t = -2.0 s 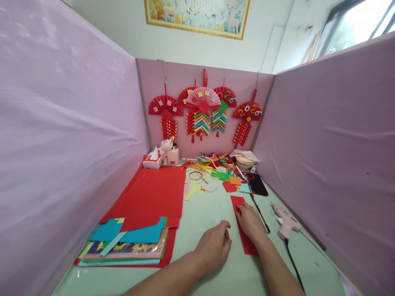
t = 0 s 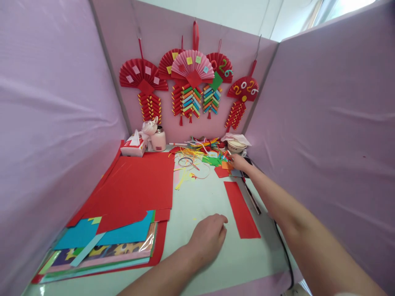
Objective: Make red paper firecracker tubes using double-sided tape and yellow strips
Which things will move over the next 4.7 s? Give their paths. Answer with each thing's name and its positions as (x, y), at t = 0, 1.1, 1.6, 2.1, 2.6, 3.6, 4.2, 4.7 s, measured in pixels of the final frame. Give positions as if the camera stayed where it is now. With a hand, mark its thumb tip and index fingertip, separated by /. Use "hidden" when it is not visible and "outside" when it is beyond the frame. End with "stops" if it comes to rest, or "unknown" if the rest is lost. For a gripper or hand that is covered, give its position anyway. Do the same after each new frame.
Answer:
small red paper square: hidden (220, 155) (216, 171) (209, 198) (209, 206) (202, 210) (202, 212) (201, 213)
left hand: (221, 229)/(227, 224) (223, 229)/(226, 232) (223, 229)/(226, 233) (208, 218)/(212, 216) (215, 239)/(212, 217) (210, 235)/(207, 222) (210, 233)/(207, 224) (202, 223)/(199, 216)

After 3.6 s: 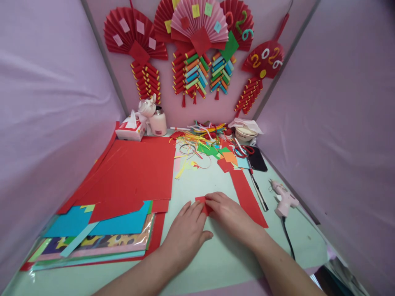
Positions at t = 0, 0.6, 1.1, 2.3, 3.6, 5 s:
small red paper square: (203, 204) (203, 206) (201, 208) (208, 211) stops
roll of double-sided tape: (187, 150) (187, 150) (187, 150) (187, 150) (191, 142) (211, 194)
left hand: (211, 231)/(207, 216) (210, 229)/(208, 219) (202, 219)/(199, 211) (181, 191)/(181, 186) (187, 135)/(187, 139) (204, 197)/(203, 191)
right hand: (211, 210)/(204, 208) (213, 210)/(204, 207) (210, 212)/(204, 214) (212, 213)/(206, 216) (214, 212)/(209, 216) (219, 190)/(215, 189)

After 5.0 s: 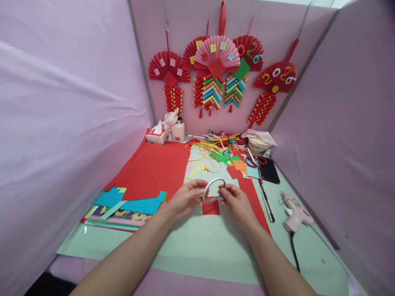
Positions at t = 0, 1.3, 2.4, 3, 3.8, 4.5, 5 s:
small red paper square: (211, 206) (211, 206) (211, 206) (211, 206) (211, 206) (215, 212) (218, 213)
roll of double-sided tape: (214, 191) (217, 189) (213, 184) (213, 190) (213, 189) (198, 182) (206, 189)
left hand: (207, 190)/(207, 186) (211, 193)/(212, 189) (210, 192)/(210, 190) (206, 188)/(211, 188) (213, 197)/(212, 193) (205, 187)/(206, 189) (215, 202)/(215, 203)
right hand: (222, 188)/(219, 188) (226, 187)/(225, 188) (214, 199)/(210, 199) (224, 193)/(225, 184) (214, 199)/(212, 199) (218, 213)/(214, 218) (219, 195)/(219, 196)

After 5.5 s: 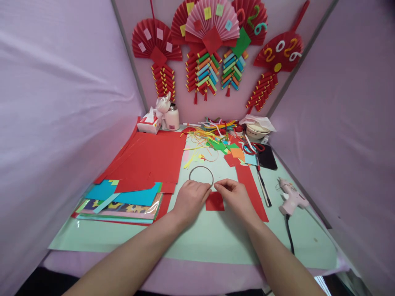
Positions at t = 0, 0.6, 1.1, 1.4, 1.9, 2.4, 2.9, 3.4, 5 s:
roll of double-sided tape: (201, 178) (199, 179) (199, 180) (196, 189) (192, 191) (192, 194) stops
left hand: (210, 190)/(209, 189) (208, 189)/(208, 189) (208, 190)/(208, 189) (210, 184)/(209, 182) (209, 192)/(205, 196) stops
right hand: (216, 185)/(215, 188) (217, 185)/(215, 184) (218, 186)/(216, 188) (222, 185)/(222, 188) (226, 191)/(224, 195) (226, 192)/(225, 196) (226, 191)/(225, 196) (226, 191)/(225, 196) (224, 196)/(216, 193)

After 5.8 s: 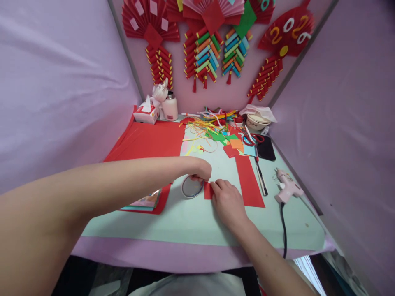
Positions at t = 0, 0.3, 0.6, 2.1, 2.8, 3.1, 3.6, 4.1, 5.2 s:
roll of double-sided tape: (193, 186) (191, 187) (190, 188) (190, 191) (189, 191) (190, 190) (190, 191) (192, 191) (183, 186)
red-handled scissors: (251, 138) (251, 138) (251, 138) (251, 138) (252, 135) (259, 117) (245, 166) (224, 205) (224, 205)
left hand: (205, 184)/(203, 181) (204, 184)/(198, 182) (201, 185)/(198, 183) (202, 183)/(197, 183) (201, 183)/(197, 182) (203, 184)/(197, 182) (203, 183)/(197, 183) (203, 185)/(197, 185) (199, 181)/(191, 177)
right hand: (216, 191)/(212, 187) (216, 191)/(211, 186) (218, 192)/(209, 183) (257, 141)/(256, 142) (248, 134)/(258, 130) (256, 122)/(263, 122) (245, 172)/(240, 169) (235, 216)/(230, 205) (231, 210)/(230, 205)

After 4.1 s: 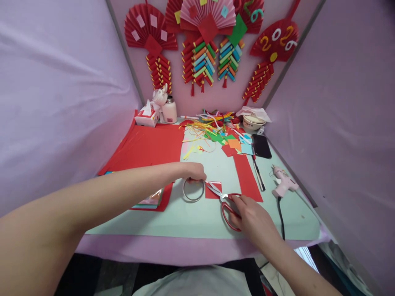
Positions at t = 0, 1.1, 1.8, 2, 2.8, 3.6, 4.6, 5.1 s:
roll of double-sided tape: (194, 188) (186, 184) (203, 184) (198, 176) (185, 206) (192, 211) (197, 213) (197, 213)
red-handled scissors: (225, 200) (225, 200) (223, 202) (238, 201) (224, 160) stops
left hand: (204, 182)/(199, 182) (200, 178)/(193, 175) (216, 176)/(211, 175) (210, 164)/(205, 166) (200, 190)/(197, 194) (206, 199)/(205, 201) (209, 204)/(205, 205) (207, 205)/(205, 206)
right hand: (235, 210)/(230, 200) (231, 205)/(230, 201) (233, 209)/(227, 203) (244, 208)/(238, 200) (219, 199)/(211, 192) (214, 200)/(215, 205) (226, 196)/(227, 203) (225, 197)/(226, 202)

